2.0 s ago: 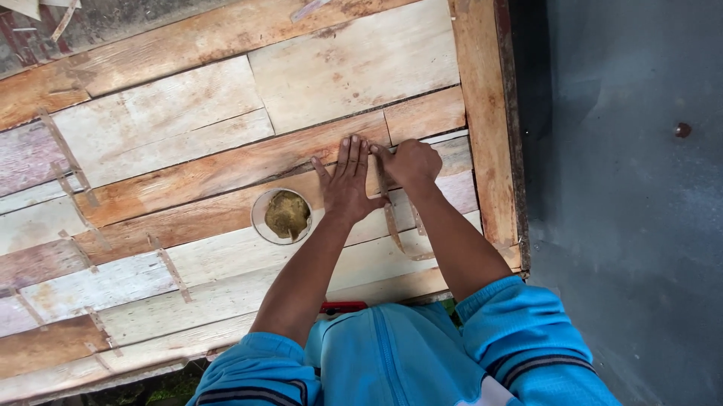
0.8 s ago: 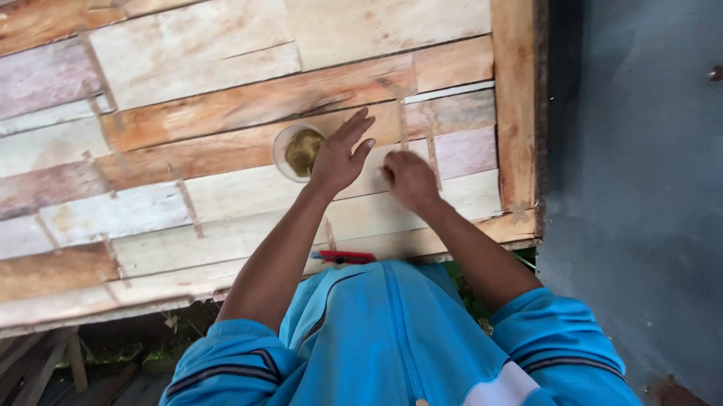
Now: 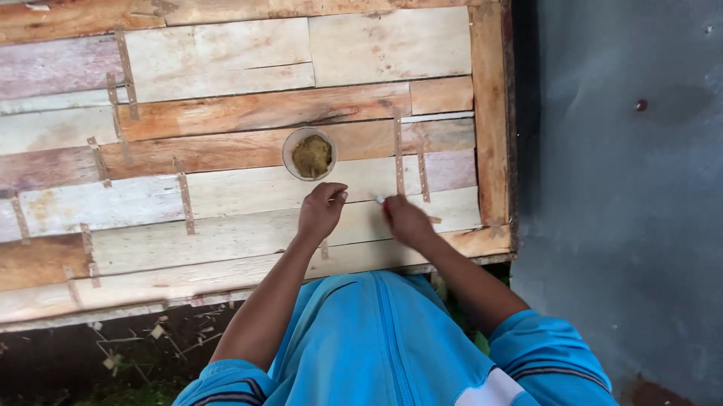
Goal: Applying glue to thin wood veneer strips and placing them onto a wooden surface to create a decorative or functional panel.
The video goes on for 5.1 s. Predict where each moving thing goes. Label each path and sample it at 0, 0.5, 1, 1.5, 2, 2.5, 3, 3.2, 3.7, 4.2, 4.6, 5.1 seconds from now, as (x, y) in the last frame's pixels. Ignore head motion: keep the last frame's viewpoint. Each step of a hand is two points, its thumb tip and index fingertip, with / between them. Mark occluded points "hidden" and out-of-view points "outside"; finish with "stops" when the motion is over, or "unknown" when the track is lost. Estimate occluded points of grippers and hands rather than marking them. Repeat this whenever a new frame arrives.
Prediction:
red utility knife: (384, 208) (392, 192) (401, 176) (409, 160) (405, 158) (369, 200) stops
brown perforated tape strip: (400, 180) (400, 198) (399, 202) (386, 182) (379, 186) (397, 199) (385, 227) (369, 206) (336, 187) (329, 198) (328, 191) (322, 200)
left hand: (343, 193)/(344, 188) (399, 215)/(403, 195) (398, 207)/(399, 197) (390, 197)/(390, 197) (390, 201)/(392, 202) (390, 201)/(395, 204) (376, 201)/(385, 204) (356, 201)/(369, 204) (321, 197)/(339, 192) (308, 188)/(328, 184) (306, 184)/(327, 180) (287, 169)/(294, 158)
right hand: (386, 216)/(390, 211) (419, 178)/(418, 176) (431, 181)/(430, 177) (412, 169)/(418, 165) (408, 168)/(414, 162) (427, 174)/(404, 181) (396, 226)/(392, 231) (381, 219)/(374, 233) (373, 196)/(347, 199) (321, 219)/(322, 221) stops

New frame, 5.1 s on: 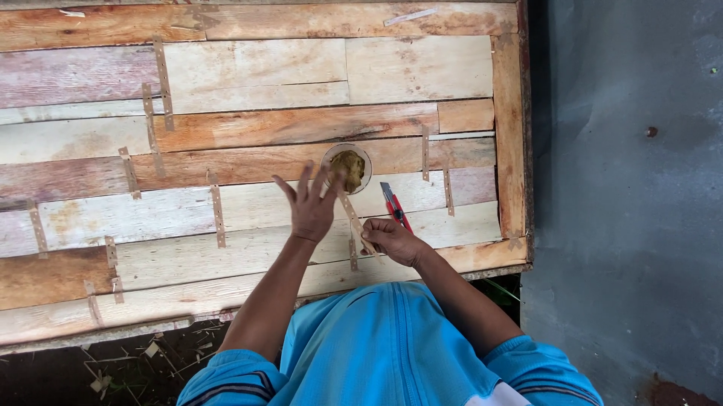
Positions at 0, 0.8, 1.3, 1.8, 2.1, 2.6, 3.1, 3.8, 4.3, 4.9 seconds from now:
brown perforated tape strip: (351, 213) (347, 186) (347, 156) (343, 149) (350, 154) (352, 165) (379, 186) (343, 166) (336, 162) (327, 169)
left hand: (334, 184)/(341, 174) (331, 160)/(331, 146) (327, 135)/(327, 130) (336, 131)/(303, 115) (354, 147)/(301, 128) (347, 151)/(303, 134) (345, 157)/(308, 138) (322, 170)/(305, 154) (323, 166)/(316, 157) (322, 176)/(313, 166)
right hand: (362, 233)/(364, 238) (348, 198)/(349, 204) (356, 177)/(359, 180) (361, 165)/(365, 170) (357, 163)/(363, 167) (362, 170)/(366, 172) (407, 208)/(407, 208) (369, 169)/(368, 172) (356, 154)/(366, 149) (342, 153)/(353, 131)

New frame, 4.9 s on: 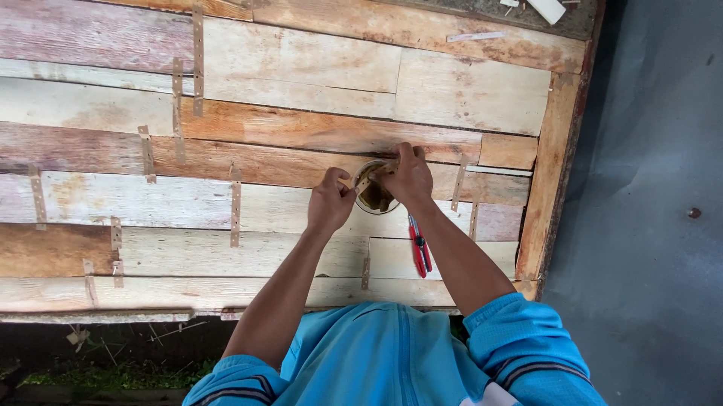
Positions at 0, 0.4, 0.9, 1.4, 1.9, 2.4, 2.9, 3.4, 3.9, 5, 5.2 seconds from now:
brown perforated tape strip: (360, 186) (360, 197) (348, 221) (343, 254) (416, 282) (469, 295) (496, 280) (507, 246) (521, 227) (565, 203) (553, 187)
clear plastic cup with sponge: (376, 188) (371, 194) (365, 206) (369, 196) stops
left hand: (354, 192)/(346, 180) (348, 209)/(342, 198) (336, 243)/(328, 231) (336, 265)/(331, 252) (410, 289)/(415, 278) (473, 304)/(478, 294) (476, 263)/(479, 248) (477, 207)/(476, 184) (485, 165)/(487, 136) (520, 167)/(523, 135) (518, 164)/(520, 136)
right hand: (379, 173)/(395, 152) (373, 174)/(394, 154) (368, 185)/(383, 169) (403, 195)/(413, 179) (419, 279)/(419, 281) (463, 297)/(465, 296) (508, 293)/(507, 297) (512, 250)/(508, 253) (520, 232)/(519, 237) (581, 199)/(579, 200) (572, 180)/(569, 182)

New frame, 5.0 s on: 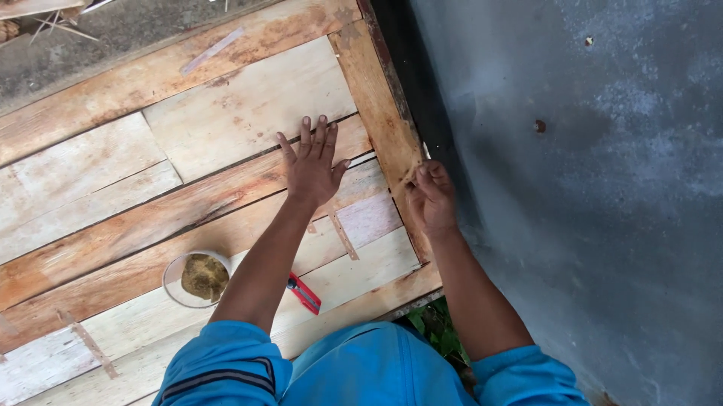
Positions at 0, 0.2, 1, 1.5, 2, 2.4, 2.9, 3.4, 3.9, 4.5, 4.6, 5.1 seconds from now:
brown perforated tape strip: (407, 180) (389, 167) (381, 167) (381, 166) (380, 167) (379, 168) (378, 168) (379, 169) (370, 179) (350, 190) (345, 190) (323, 193)
left hand: (349, 161)/(334, 125) (348, 158)/(337, 126) (346, 158)/(339, 128) (346, 160)/(340, 130) (344, 156)/(338, 127) (346, 157)/(340, 126) (347, 160)/(340, 130) (352, 164)/(339, 133) (332, 159)/(334, 132) (297, 173)/(290, 148) (297, 172)/(290, 148) (300, 178)/(299, 150)
right hand: (420, 169)/(422, 169) (403, 151)/(405, 153) (396, 151)/(399, 152) (392, 146)/(395, 147) (392, 148)/(395, 150) (391, 147)/(394, 150) (386, 149)/(390, 151) (385, 149)/(389, 151) (376, 167)/(378, 168) (357, 182)/(357, 181) (351, 181)/(351, 181) (329, 174)/(329, 170)

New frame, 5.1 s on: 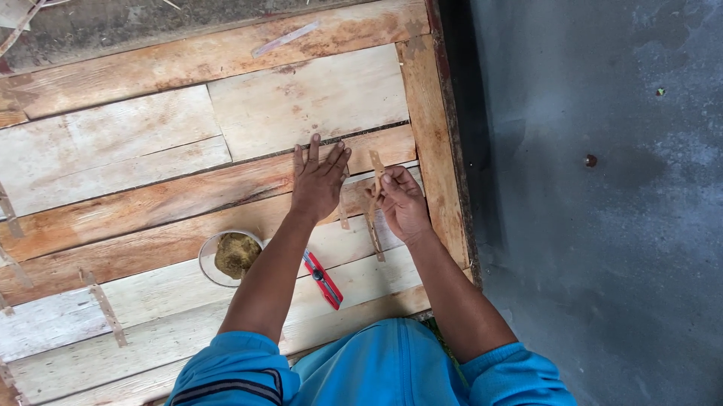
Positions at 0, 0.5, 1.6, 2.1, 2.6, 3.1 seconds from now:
brown perforated tape strip: (375, 194) (379, 196) (355, 192) (352, 181) (354, 189) (357, 197)
left hand: (344, 176)/(350, 149) (348, 180)/(355, 156) (346, 177)/(341, 145) (340, 181)/(337, 141) (339, 177)/(356, 157) (350, 176)/(355, 159)
right hand: (384, 177)/(384, 173) (386, 188)/(387, 186) (354, 191)/(356, 190) (351, 177)/(354, 177) (354, 188)/(355, 188) (359, 196)/(369, 200)

